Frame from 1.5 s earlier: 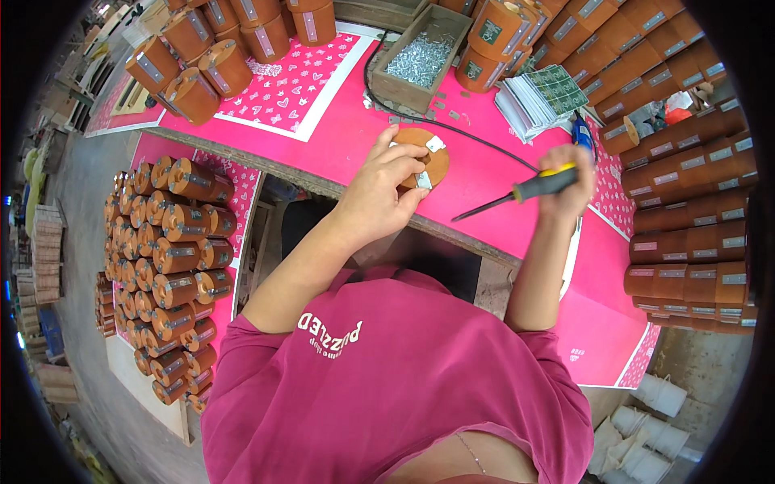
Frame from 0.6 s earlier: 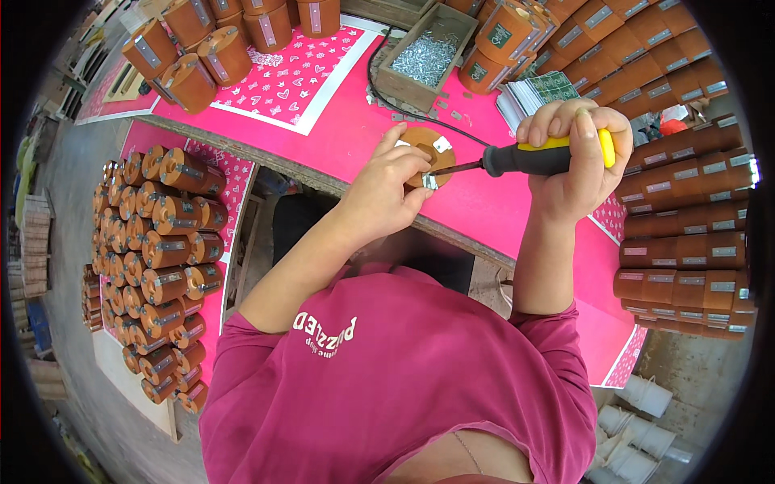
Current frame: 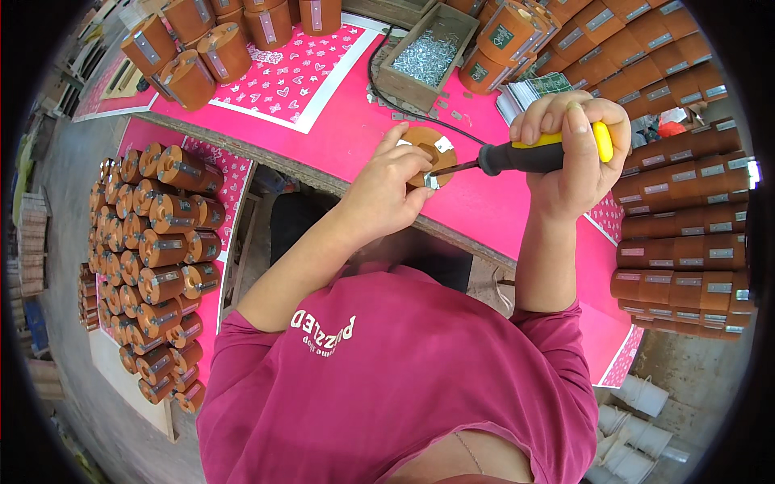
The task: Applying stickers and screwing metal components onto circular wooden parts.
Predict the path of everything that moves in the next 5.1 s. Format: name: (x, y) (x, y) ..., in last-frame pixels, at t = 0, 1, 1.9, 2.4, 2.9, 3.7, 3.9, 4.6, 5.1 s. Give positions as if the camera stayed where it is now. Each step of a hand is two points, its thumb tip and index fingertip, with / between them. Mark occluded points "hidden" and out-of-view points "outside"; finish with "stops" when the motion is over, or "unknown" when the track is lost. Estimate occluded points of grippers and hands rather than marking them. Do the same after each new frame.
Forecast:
black and yellow screwdriver: (515, 157) (491, 146) (497, 154) (500, 139) (508, 144) (559, 189) (554, 201) (536, 179) (539, 175)
wooden cylinder with metal brackets: (425, 159) (425, 158) (425, 158) (426, 159) (424, 159) (408, 146) (414, 150) (421, 156) (422, 156)
left hand: (425, 191)/(429, 166) (424, 190)/(426, 166) (425, 193)/(425, 168) (429, 193)/(428, 168) (429, 193)/(426, 170) (402, 173)/(410, 147) (401, 173)/(408, 145) (421, 182)/(417, 163) (421, 186)/(418, 166)
right hand: (568, 107)/(584, 113) (501, 93)/(519, 93) (508, 97)/(544, 101) (540, 93)/(553, 85) (531, 97)/(552, 90) (621, 167)/(629, 170) (615, 178)/(623, 179) (602, 150)/(616, 155) (605, 149)/(617, 151)

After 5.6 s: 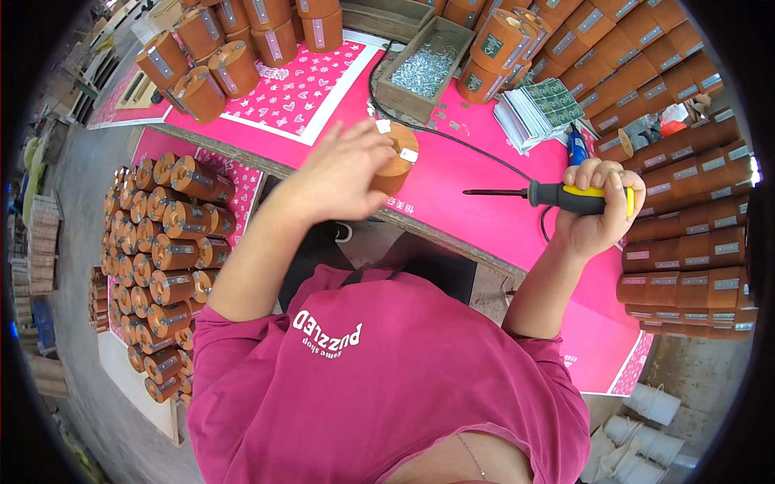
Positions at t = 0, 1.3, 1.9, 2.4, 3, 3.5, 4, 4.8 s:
black and yellow screwdriver: (549, 195) (482, 161) (448, 152) (450, 143) (422, 149) (427, 144) (529, 170) (514, 205)
wooden cylinder with metal brackets: (390, 156) (404, 164) (403, 164) (404, 164) (403, 164) (403, 165) (407, 164) (415, 162)
left hand: (373, 182)/(387, 152) (404, 191)/(399, 174) (405, 192)/(399, 177) (404, 194)/(397, 179) (403, 192)/(397, 179) (404, 195)/(397, 178) (403, 193)/(395, 179) (416, 191)/(413, 183)
right hand: (614, 177)/(623, 176) (535, 115)/(556, 117) (485, 107)/(503, 104) (512, 96)/(508, 99) (471, 84)/(470, 87) (494, 111)/(500, 103) (616, 133)/(610, 143) (559, 173)/(556, 187)

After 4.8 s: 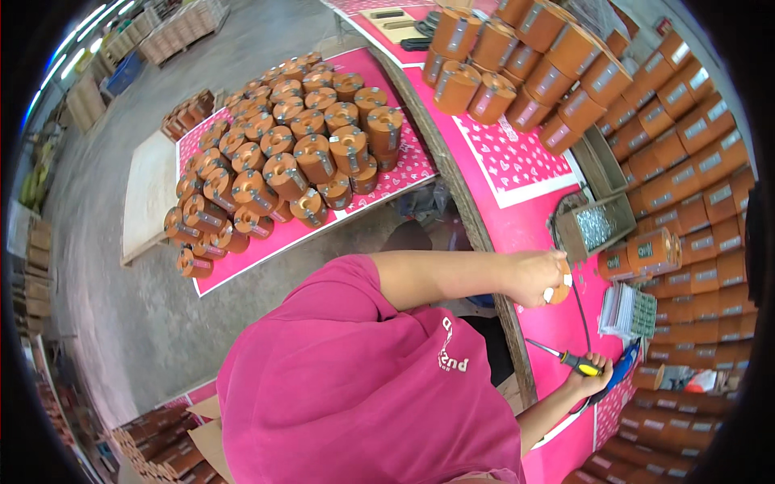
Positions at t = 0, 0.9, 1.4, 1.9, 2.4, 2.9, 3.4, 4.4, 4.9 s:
black and yellow screwdriver: (568, 359) (555, 375) (544, 374) (542, 367) stops
wooden cylinder with metal brackets: (556, 282) (257, 62) (242, 92) hidden hidden hidden hidden hidden hidden
wooden cylinder with metal brackets: (651, 252) (651, 252) (651, 252) (651, 252) (651, 252) (647, 252) (558, 292) stops
left hand: (540, 300)/(542, 293) (262, 64)/(247, 58) (256, 94)/(244, 87) (278, 66)/(270, 64) (638, 209)/(653, 194) (641, 263)/(652, 242) (541, 313)/(558, 296) stops
right hand: (611, 361)/(603, 369) (593, 367)/(586, 371) (586, 365)/(580, 369) (583, 359)/(579, 361) (579, 348)/(576, 353) (579, 345)/(576, 350) (587, 348)/(584, 350) stops

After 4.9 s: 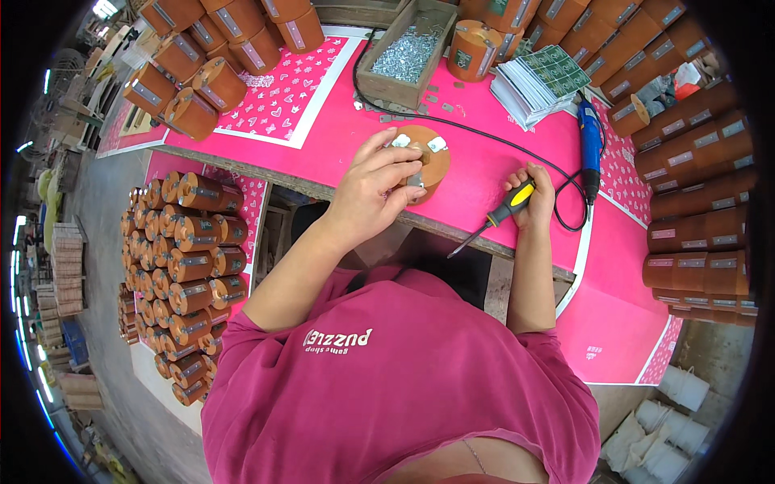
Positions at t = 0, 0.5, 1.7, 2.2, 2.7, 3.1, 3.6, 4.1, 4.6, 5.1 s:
black and yellow screwdriver: (496, 217) hidden (496, 217) (496, 217) (496, 217) (496, 217) (498, 216) (514, 211) (528, 203) (521, 213)
wooden cylinder with metal brackets: (418, 162) (418, 161) (405, 148) (406, 149) (387, 146) (382, 152) (388, 135) (284, 140) (107, 297) (120, 302)
left hand: (417, 192)/(419, 168) (425, 196)/(418, 166) (414, 174)/(405, 157) (414, 177)/(404, 158) (365, 168)/(374, 145) (399, 146)/(402, 115) (410, 162)/(384, 116) (294, 164)/(271, 143) (112, 293)/(101, 301) (122, 298)/(113, 302)

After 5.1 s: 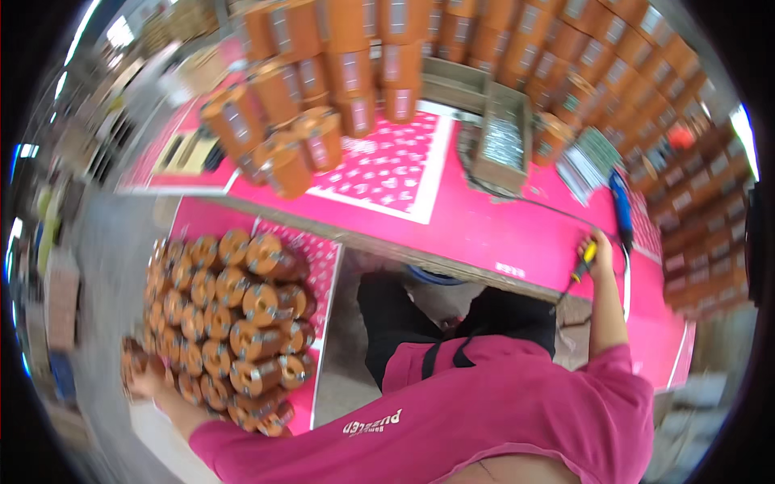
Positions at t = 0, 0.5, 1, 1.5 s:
wooden cylinder with metal brackets: (142, 363) (167, 367) hidden hidden
left hand: (144, 358)/(132, 361) (172, 364)/(158, 369) (142, 280)/(123, 271) (570, 96)/(569, 69)

